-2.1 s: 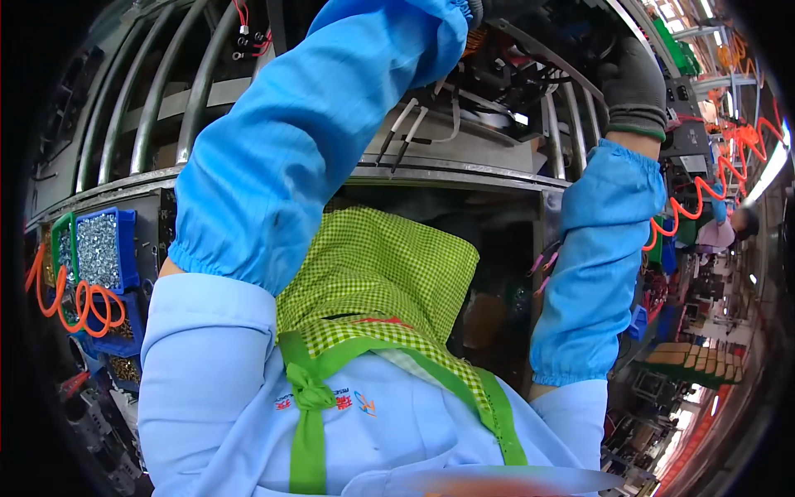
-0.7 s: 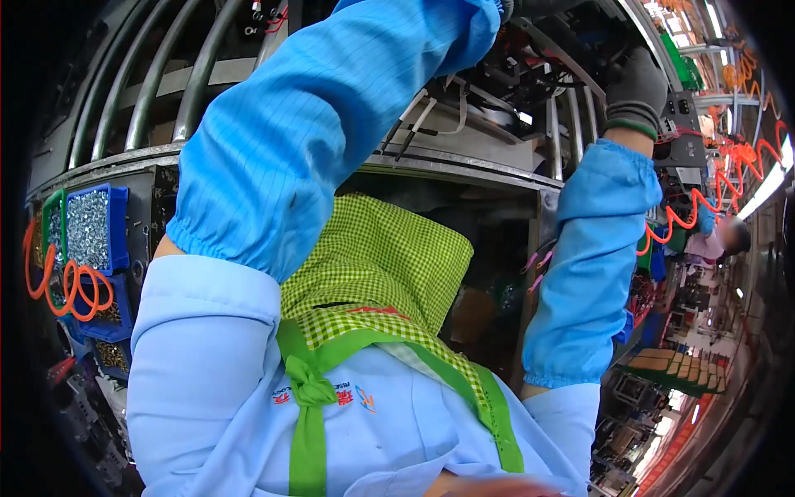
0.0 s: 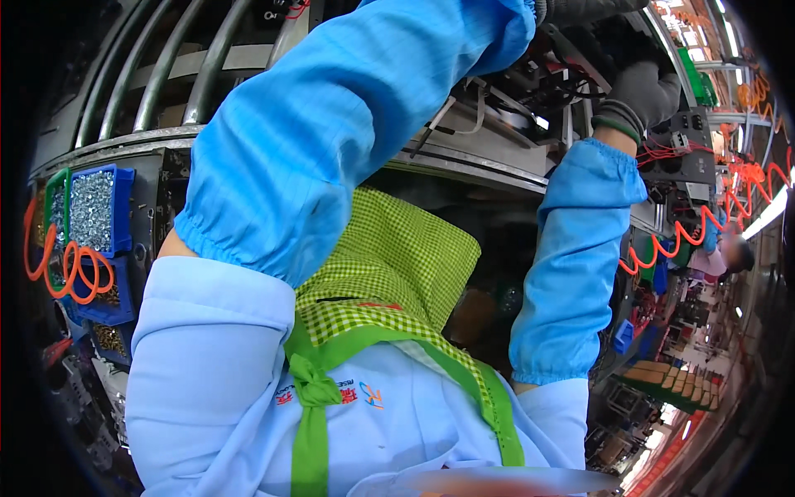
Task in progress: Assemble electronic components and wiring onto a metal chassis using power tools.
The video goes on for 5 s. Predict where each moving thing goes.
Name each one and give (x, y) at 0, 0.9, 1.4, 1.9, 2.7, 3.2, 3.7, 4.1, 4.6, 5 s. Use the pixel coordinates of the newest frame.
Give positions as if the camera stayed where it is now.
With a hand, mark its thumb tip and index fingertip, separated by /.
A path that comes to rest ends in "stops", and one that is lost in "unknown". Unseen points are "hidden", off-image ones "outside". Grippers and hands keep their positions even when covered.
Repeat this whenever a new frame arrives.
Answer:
cable with small white plug: hidden hidden hidden hidden hidden hidden hidden hidden (663, 98) (601, 79)
left hand: outside outside outside outside outside outside (632, 5)/outside outside outside (601, 67)/(588, 52)
right hand: (651, 60)/(649, 60) (653, 60)/(651, 60) (657, 63)/(652, 69) (655, 69)/(656, 72) (641, 59)/(642, 65) (638, 61)/(648, 67) (643, 92)/(630, 90) (625, 87)/(614, 85) (649, 94)/(645, 96) (593, 93)/(598, 80)

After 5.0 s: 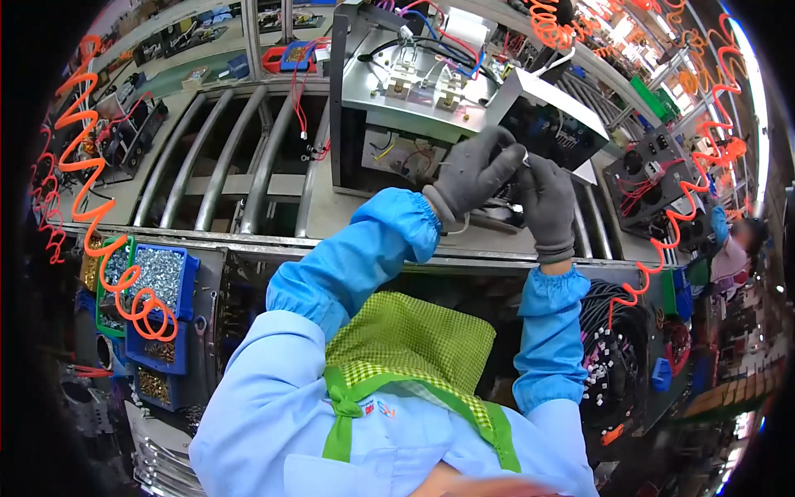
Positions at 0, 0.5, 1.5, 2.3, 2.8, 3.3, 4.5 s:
metal chassis with white top cover and wiring: (460, 127) (460, 127) (460, 127) (460, 127) (460, 127) (459, 135) (607, 171)
cable with small white plug: (525, 158) (503, 161) (516, 138) hidden hidden hidden hidden
left hand: (517, 150)/(511, 142) (499, 153)/(508, 157) (509, 118)/(498, 118) (519, 80)/(514, 81) (524, 77)/(516, 77) (325, 61)/(323, 46) (581, 142)/(574, 126)
right hand: (523, 171)/(526, 159) (511, 173)/(513, 166) (524, 148)/(528, 143) (517, 139)/(530, 137) (517, 138)/(531, 140) (505, 263)/(514, 248) (466, 347)/(465, 341)

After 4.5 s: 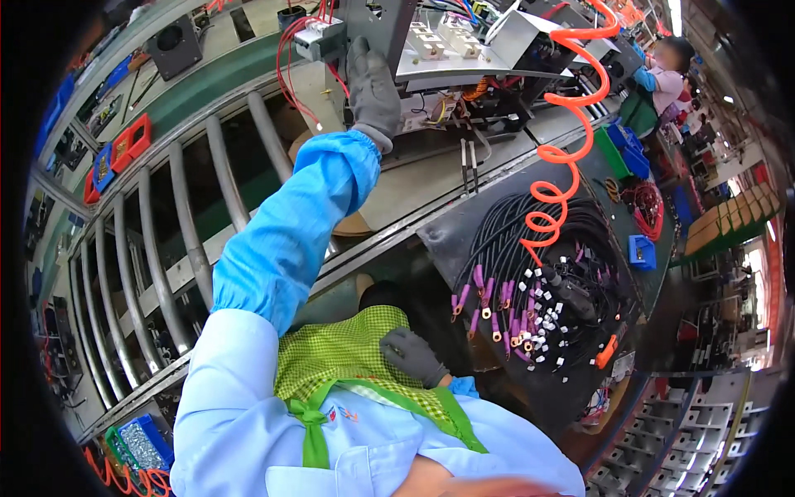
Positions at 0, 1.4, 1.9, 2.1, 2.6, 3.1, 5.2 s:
metal chassis with white top cover and wiring: (447, 68) (469, 53) stops
open metal chassis with copper coil and fan: hidden hidden (53, 343) (55, 338) (62, 314) (76, 318) (157, 229)
left hand: (374, 59)/(364, 42) (79, 365)/(65, 372) (78, 359)/(72, 367) (84, 348)/(78, 355) (133, 280)/(120, 278) (184, 269)/(171, 248) (116, 298)/(106, 291)
right hand: (386, 351)/(384, 344) (268, 322)/(258, 298) (277, 314)/(263, 310) (268, 314)/(255, 289) (245, 303)/(237, 275) (217, 189)/(223, 159) (339, 18)/(344, 24)

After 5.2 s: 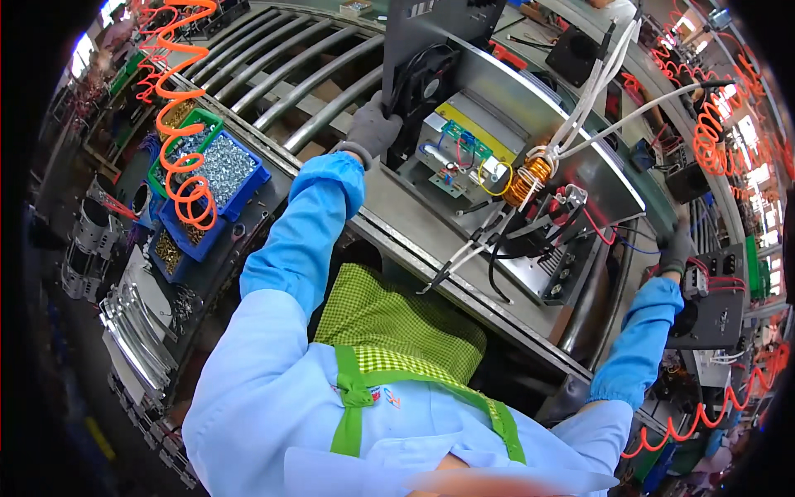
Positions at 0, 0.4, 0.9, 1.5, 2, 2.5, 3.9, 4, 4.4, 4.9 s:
left hand: (410, 113)/(407, 95) (404, 114)/(401, 93) (462, 169)/(428, 110) (489, 221)/(487, 226) (484, 260)/(494, 238) (594, 165)/(605, 144) (503, 244)/(528, 240) (503, 250)/(530, 245) (284, 237)/(271, 205) (137, 174)/(136, 183)
right hand: (683, 231)/(678, 232) (654, 163)/(655, 157) (552, 266)/(554, 239) (534, 252)/(535, 235) (469, 259)/(477, 259) (546, 229)/(552, 217) (580, 240)/(583, 227) (564, 237)/(573, 224) (558, 247)/(570, 231) (574, 251)/(582, 241)

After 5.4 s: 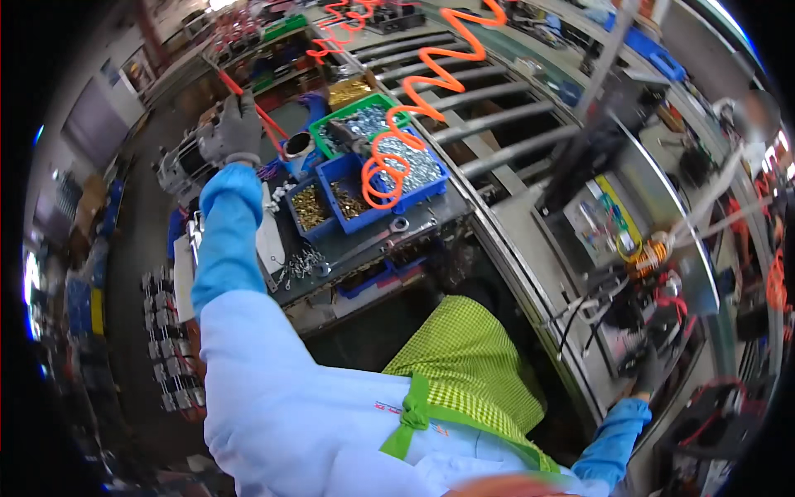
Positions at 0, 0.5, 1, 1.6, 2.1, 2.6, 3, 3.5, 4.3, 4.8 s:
long red-handled brush: (248, 102) (571, 370) (614, 358) (616, 361) (611, 370) (559, 339) (230, 159) (256, 146) stops
left hand: (246, 95)/(239, 99) (562, 378)/(558, 373) (628, 354)/(618, 356) (634, 355)/(624, 357) (632, 363)/(621, 368) (568, 342)/(562, 343) (233, 158)/(241, 155) (267, 148)/(261, 151) (373, 197)/(370, 192) (346, 173)/(344, 163)
right hand: (651, 343)/(669, 340) (647, 334)/(663, 331) (649, 333)/(663, 330) (651, 333)/(665, 328) (648, 331)/(664, 330) (650, 330)/(660, 328) (691, 344)/(699, 339) (709, 356)/(718, 342) (615, 328)/(623, 308) (515, 286)/(509, 264)

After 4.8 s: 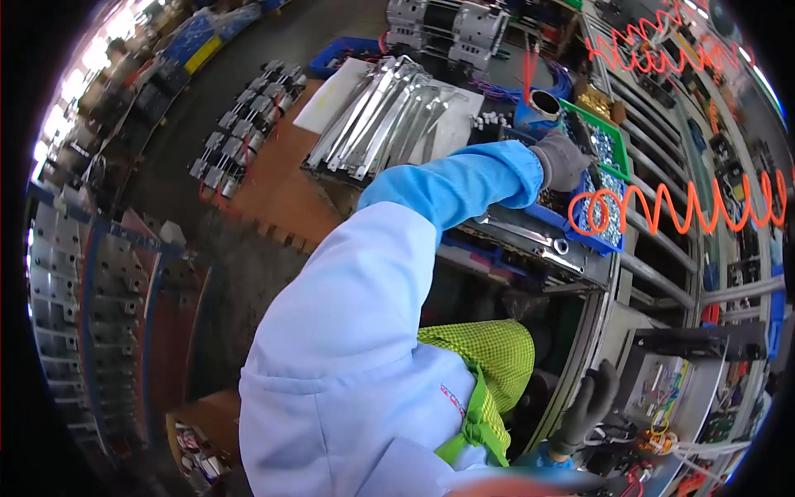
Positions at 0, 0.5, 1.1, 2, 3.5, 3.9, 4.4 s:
thin black wire with white connector: hidden hidden hidden hidden (664, 351) (625, 461) (606, 469)
left hand: (574, 176)/(577, 166) (575, 282)/(584, 262) (611, 210)/(618, 201) (502, 79)/(504, 80) (655, 363)/(647, 368) outside/(591, 492) outside
right hand: (591, 381)/(604, 365) (538, 353)/(528, 347) (523, 411)/(516, 401) (529, 396)/(528, 381) (594, 430)/(589, 421) outside outside

